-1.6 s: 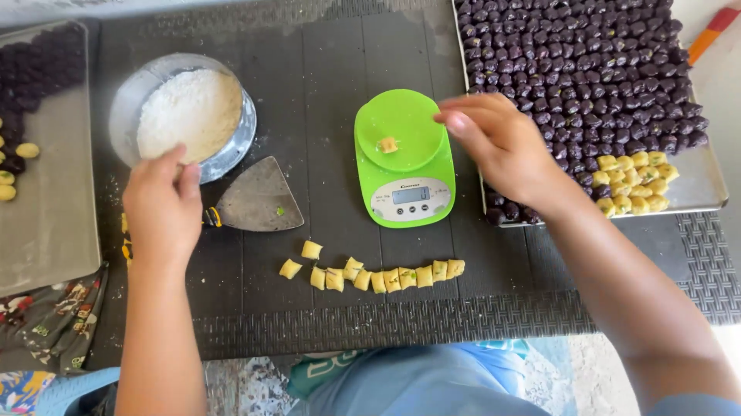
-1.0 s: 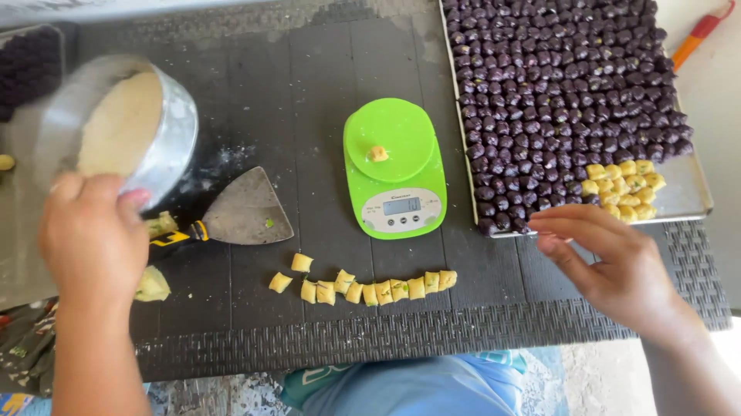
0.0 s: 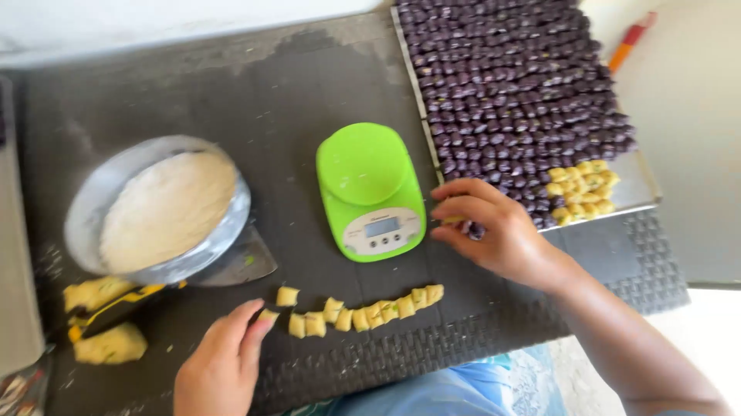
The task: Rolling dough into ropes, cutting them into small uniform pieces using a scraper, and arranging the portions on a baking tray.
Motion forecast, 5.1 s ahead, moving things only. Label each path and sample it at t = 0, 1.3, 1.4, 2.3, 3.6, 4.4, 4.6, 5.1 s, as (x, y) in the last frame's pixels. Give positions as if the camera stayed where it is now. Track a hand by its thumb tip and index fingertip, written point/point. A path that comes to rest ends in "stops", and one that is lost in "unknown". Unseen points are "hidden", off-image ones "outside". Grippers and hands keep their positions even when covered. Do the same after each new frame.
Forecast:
yellow dough piece: (267, 317) (399, 330) (404, 327) (353, 180) hidden hidden hidden hidden
yellow dough piece: (287, 297) (287, 297) (287, 297) (287, 297) (292, 293) (342, 135) stops
left hand: (265, 323)/(255, 301) (401, 344)/(401, 311) (401, 335)/(400, 325) (375, 351)/(375, 299) (289, 306)/(289, 280) (323, 215)/(334, 189) (303, 282)/(309, 265) (364, 329)/(377, 315)
right hand: (437, 232)/(436, 218) (469, 324)/(452, 335) (411, 346)/(397, 328) (368, 352)/(357, 333) (360, 183)/(361, 183) (606, 223)/(602, 261) (653, 203)/(642, 196) (409, 303)/(396, 290)

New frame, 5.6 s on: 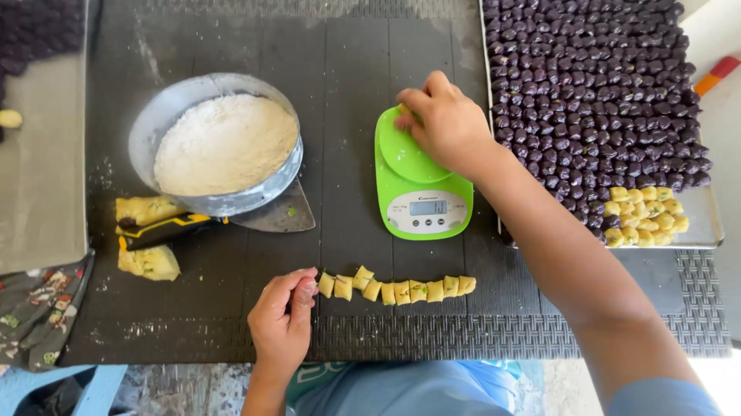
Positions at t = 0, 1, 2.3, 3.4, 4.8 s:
yellow dough piece: (403, 110) (418, 152) (418, 152) (681, 192) hidden
yellow dough piece: (326, 284) (326, 284) (329, 282) (449, 132) (429, 134)
yellow dough piece: (343, 288) (343, 288) (343, 288) (343, 288) (423, 306)
left hand: (306, 285)/(314, 272) (298, 288)/(297, 279) (327, 297)/(330, 278) (402, 160)/(423, 131) (414, 322)/(407, 308)
right hand: (399, 119)/(404, 99) (713, 226)/(669, 252) (520, 178)/(499, 157) (688, 199)/(688, 187) (408, 327)/(398, 299)

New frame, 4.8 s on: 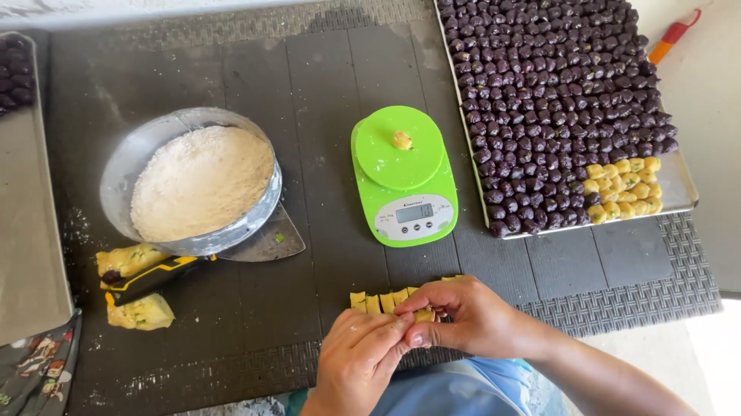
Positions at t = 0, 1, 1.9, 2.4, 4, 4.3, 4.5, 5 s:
yellow dough piece: (402, 140) (402, 140) (402, 140) (402, 140) hidden hidden (688, 179) hidden
yellow dough piece: (424, 314) (424, 108) (368, 109) hidden (403, 145) stops
yellow dough piece: (358, 302) (358, 302) (339, 312) (324, 292) (270, 298) (240, 292) (243, 287) (322, 288)
left hand: (416, 335)/(407, 322) (327, 309)/(325, 296) (344, 321)/(337, 297) (329, 306)/(305, 275) (255, 313)/(263, 285) (237, 293)/(250, 274) (245, 284)/(262, 275) (321, 302)/(317, 283)
right hand: (412, 339)/(398, 312) (412, 118)/(409, 108) (363, 116)/(364, 121) (477, 143)/(481, 170) (561, 218)/(537, 231) (673, 188)/(667, 194) (673, 193)/(688, 162) (596, 201)/(606, 167)

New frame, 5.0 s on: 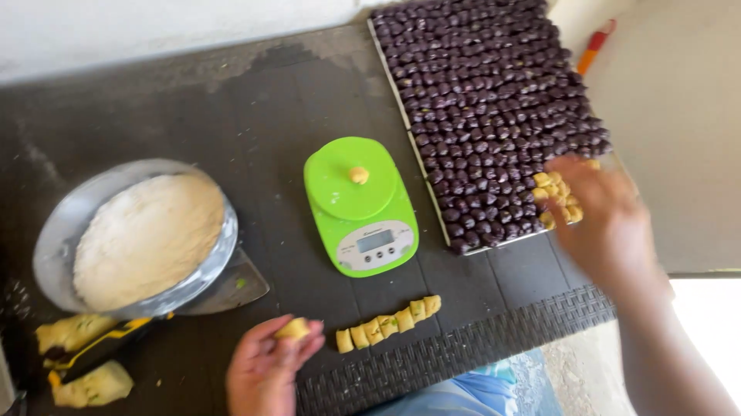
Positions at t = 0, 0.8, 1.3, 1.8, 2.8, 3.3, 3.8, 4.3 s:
yellow dough piece: (293, 330) (377, 333) (283, 352) (304, 358) (332, 181) (332, 181) (332, 181) hidden
yellow dough piece: (344, 340) (344, 340) (344, 340) (344, 340) (347, 341) (369, 341) (359, 343) (321, 342)
left hand: (295, 344)/(290, 323) (368, 345)/(371, 332) (283, 355)/(291, 337) (302, 357)/(310, 337) (354, 361)/(346, 325) (382, 354)/(367, 332) (362, 340)/(356, 322) (327, 346)/(323, 321)
right hand: (547, 210)/(550, 179) (391, 333)/(378, 315) (376, 179)/(360, 150) (409, 153)/(399, 136) (616, 197)/(615, 163) (437, 326)/(424, 295) (368, 323)/(362, 320) (324, 186)/(338, 177)

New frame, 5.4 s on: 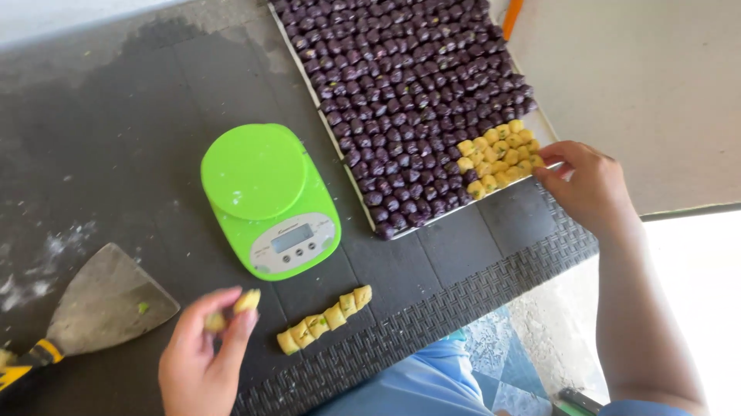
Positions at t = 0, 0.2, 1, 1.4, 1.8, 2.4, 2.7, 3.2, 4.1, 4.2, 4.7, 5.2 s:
yellow dough piece: (247, 302) (254, 205) (271, 167) (271, 167) (264, 161) (252, 166) (245, 170) (249, 162) (253, 153) (269, 153) (249, 177) (263, 166)
yellow dough piece: (287, 342) (287, 342) (287, 342) (287, 342) (287, 342) (287, 342) (287, 342) (287, 342) (287, 342) (287, 342) (286, 344) (176, 386)
left hand: (247, 312)/(234, 292) (255, 219)/(247, 201) (325, 369)/(325, 352) (275, 358)/(275, 337) (283, 366)/(281, 337) (271, 363)/(275, 335) (266, 362)/(254, 344) (331, 380)/(333, 368) (267, 372)/(273, 353) (263, 369)/(271, 350) (287, 354)/(283, 327) (174, 408)/(170, 370)
right hand: (540, 171)/(541, 154) (539, 174)/(546, 151) (320, 380)/(311, 359) (309, 255)/(301, 251) (267, 164)/(272, 158) (270, 148)/(304, 168) (268, 194)/(254, 173) (321, 390)/(314, 377) (263, 163)/(245, 145) (261, 167)/(254, 153) (255, 148)/(249, 141) (270, 172)/(243, 151)

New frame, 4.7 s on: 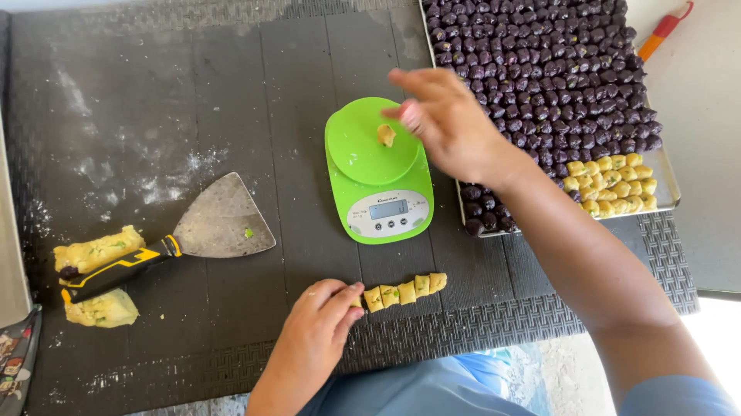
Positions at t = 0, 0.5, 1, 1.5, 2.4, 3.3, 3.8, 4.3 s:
yellow dough piece: (386, 135) (385, 133) (585, 166) hidden hidden hidden hidden hidden
yellow dough piece: (357, 300) (259, 305) (376, 141) (372, 144) (372, 144) (388, 246) (381, 190) (374, 130)
yellow dough piece: (373, 299) (373, 299) (373, 299) (393, 297) (358, 295) (361, 278) hidden hidden
left hand: (358, 309)/(359, 284) (259, 321)/(260, 288) (369, 154)/(391, 125) (390, 313)/(394, 281) (369, 305)/(369, 284) (373, 269)/(373, 264) (317, 282)/(328, 279) (258, 307)/(297, 331)
right hand: (412, 107)/(389, 105) (390, 139)/(373, 114) (580, 181)/(581, 153) (651, 153)/(662, 155) (390, 189)/(378, 168) (386, 259)/(372, 247) (414, 150)/(403, 150) (416, 106)/(395, 102)

